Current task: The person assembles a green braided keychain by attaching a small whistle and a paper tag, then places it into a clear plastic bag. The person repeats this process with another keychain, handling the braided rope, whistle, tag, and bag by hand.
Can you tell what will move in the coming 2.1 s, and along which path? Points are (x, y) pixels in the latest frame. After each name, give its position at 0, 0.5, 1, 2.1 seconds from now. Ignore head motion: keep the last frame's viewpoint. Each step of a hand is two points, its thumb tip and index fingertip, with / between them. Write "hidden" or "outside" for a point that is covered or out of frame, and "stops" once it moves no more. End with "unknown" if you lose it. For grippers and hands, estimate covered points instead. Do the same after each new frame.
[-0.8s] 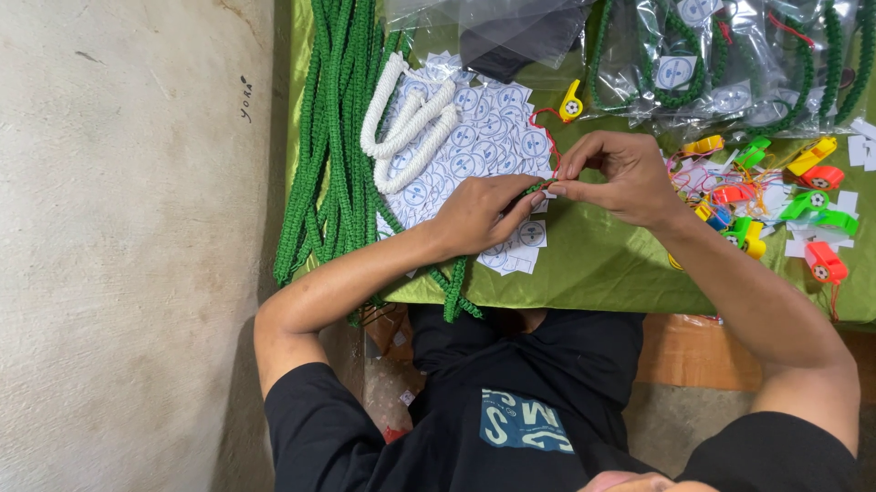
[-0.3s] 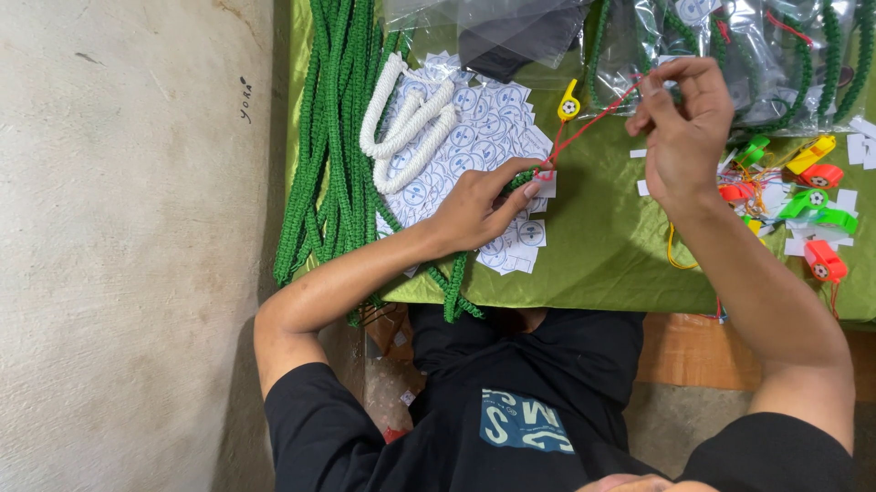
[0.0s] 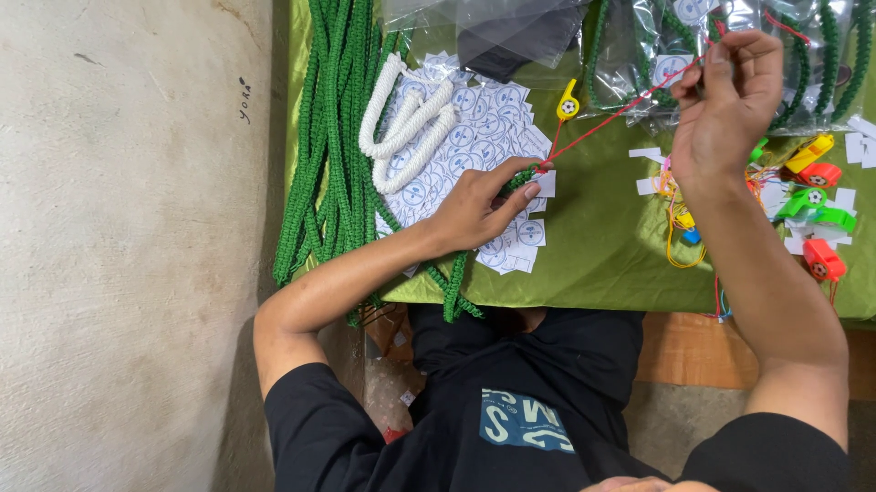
yellow whistle with red string: (567, 104) (552, 123) (550, 139) (540, 167)
left hand: (534, 190)/(546, 163) (530, 179)/(541, 145) (526, 176)/(529, 174) (531, 186)/(542, 182)
right hand: (715, 48)/(733, 41) (822, 23)/(832, 14) (645, 82)/(643, 83) (630, 126)/(626, 121)

